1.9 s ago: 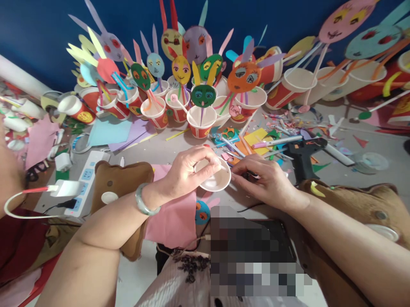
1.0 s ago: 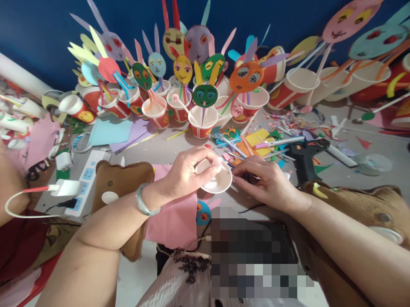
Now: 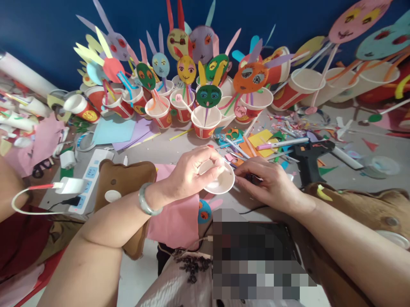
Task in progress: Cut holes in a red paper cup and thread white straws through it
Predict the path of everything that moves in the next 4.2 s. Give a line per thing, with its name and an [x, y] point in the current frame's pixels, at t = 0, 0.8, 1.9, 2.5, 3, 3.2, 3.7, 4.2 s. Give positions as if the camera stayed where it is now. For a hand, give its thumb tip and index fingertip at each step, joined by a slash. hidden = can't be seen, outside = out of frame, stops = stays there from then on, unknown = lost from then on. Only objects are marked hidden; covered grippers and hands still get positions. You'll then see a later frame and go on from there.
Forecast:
left hand: [225, 167]/[220, 169] [225, 167]/[220, 169] [225, 167]/[220, 169] [227, 170]/[221, 169] [227, 170]/[222, 171] [231, 177]/[223, 174] [228, 172]/[226, 174] [229, 176]/[224, 179]

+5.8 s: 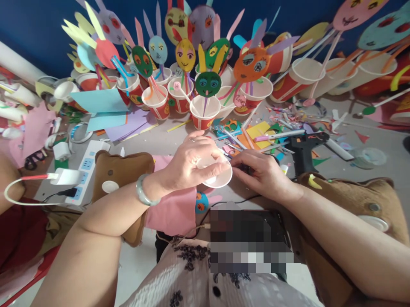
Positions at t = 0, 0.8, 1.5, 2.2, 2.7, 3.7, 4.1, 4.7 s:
red paper cup with white straws: [218, 172] [212, 164] [206, 162] [211, 164] [216, 169] [213, 162] [217, 162] [224, 153]
left hand: [230, 167]/[218, 165] [217, 148]/[211, 152] [212, 141]/[204, 149] [217, 147]/[210, 152] [230, 164]/[222, 163] [220, 148]/[217, 151] [226, 152]/[224, 153] [223, 178]/[224, 133]
right hand: [230, 167]/[231, 168] [224, 208]/[227, 144] [222, 224]/[216, 161] [220, 190]/[229, 138] [226, 170]/[223, 167] [226, 164]/[225, 162] [216, 174]/[220, 150] [222, 166]/[232, 143]

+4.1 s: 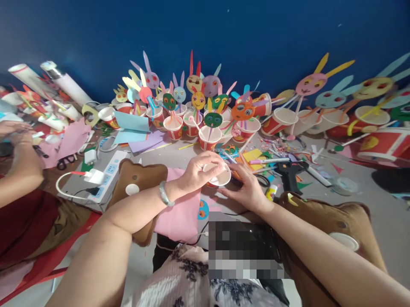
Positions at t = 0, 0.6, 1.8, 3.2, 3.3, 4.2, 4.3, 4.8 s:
red paper cup with white straws: [219, 175] [224, 169] [228, 163] [227, 170] [221, 175] [222, 173] [221, 173] [218, 173]
left hand: [225, 166]/[224, 168] [223, 187]/[225, 154] [218, 162]/[219, 148] [220, 163]/[223, 155] [223, 168]/[224, 159] [224, 162]/[219, 162] [225, 163]/[221, 166] [222, 162]/[219, 166]
right hand: [217, 186]/[222, 167] [223, 179]/[231, 162] [236, 173]/[240, 158] [223, 184]/[225, 161] [219, 189]/[221, 164] [217, 186]/[221, 164] [217, 187]/[220, 165] [219, 184]/[225, 170]

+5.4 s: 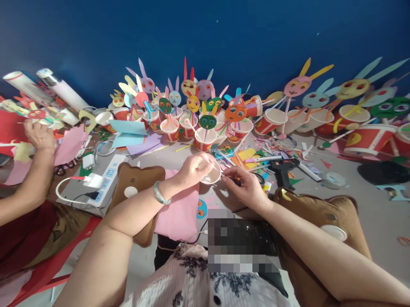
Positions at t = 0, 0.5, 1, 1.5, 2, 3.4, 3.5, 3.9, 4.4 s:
red paper cup with white straws: [211, 174] [212, 176] [210, 177] [219, 187] [219, 188] [218, 183] [218, 184] [217, 186] [213, 187]
left hand: [215, 163]/[212, 166] [219, 169]/[213, 169] [216, 161]/[209, 165] [228, 178]/[225, 177] [230, 179]/[226, 179] [228, 174]/[226, 174] [227, 174]/[225, 172] [225, 172]/[222, 173] [225, 170]/[220, 171]
right hand: [222, 177]/[223, 177] [224, 176]/[223, 178] [222, 175]/[223, 177] [223, 175]/[226, 172] [228, 171]/[224, 175] [226, 171]/[226, 177] [227, 171]/[226, 176] [226, 173]/[223, 174] [217, 179]/[220, 172]

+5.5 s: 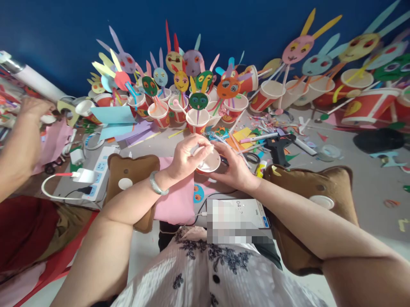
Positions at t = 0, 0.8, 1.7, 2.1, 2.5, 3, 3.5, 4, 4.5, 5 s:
red paper cup with white straws: [208, 163] [216, 148] [220, 146] [219, 146] [216, 150] [223, 143] [222, 147] [219, 148] [219, 150] [217, 153]
left hand: [213, 147]/[210, 149] [213, 148]/[208, 131] [211, 142]/[205, 136] [208, 140]/[202, 144] [204, 144]/[200, 144] [209, 147]/[204, 137] [208, 144]/[208, 144] [206, 139]/[203, 147] [211, 147]/[207, 147] [211, 146]/[202, 150]
right hand: [204, 174]/[207, 144] [211, 161]/[219, 136] [217, 157]/[223, 136] [216, 158]/[223, 135] [212, 159]/[219, 138] [218, 153]/[228, 133] [220, 156]/[226, 136] [214, 159]/[222, 139] [219, 159]/[222, 138] [216, 164]/[218, 139]

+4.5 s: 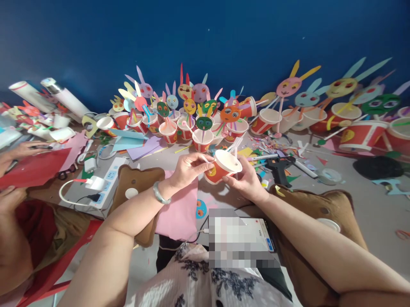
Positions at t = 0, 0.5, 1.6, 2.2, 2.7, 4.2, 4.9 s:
red paper cup with white straws: [222, 167] [220, 170] [209, 162] [214, 169] stops
black smartphone: [242, 235] [242, 235] [242, 235] [242, 235] [242, 235] [248, 239] [160, 233]
left hand: [214, 164]/[211, 164] [215, 163]/[206, 166] [216, 161]/[208, 145] [223, 173]/[216, 158] [222, 181]/[217, 151] [232, 250]/[234, 219] [153, 255]/[154, 214]
right hand: [222, 176]/[225, 157] [218, 180]/[222, 157] [228, 164]/[228, 159] [230, 164]/[227, 164] [226, 163]/[220, 160] [225, 163]/[221, 165] [225, 165]/[220, 165]

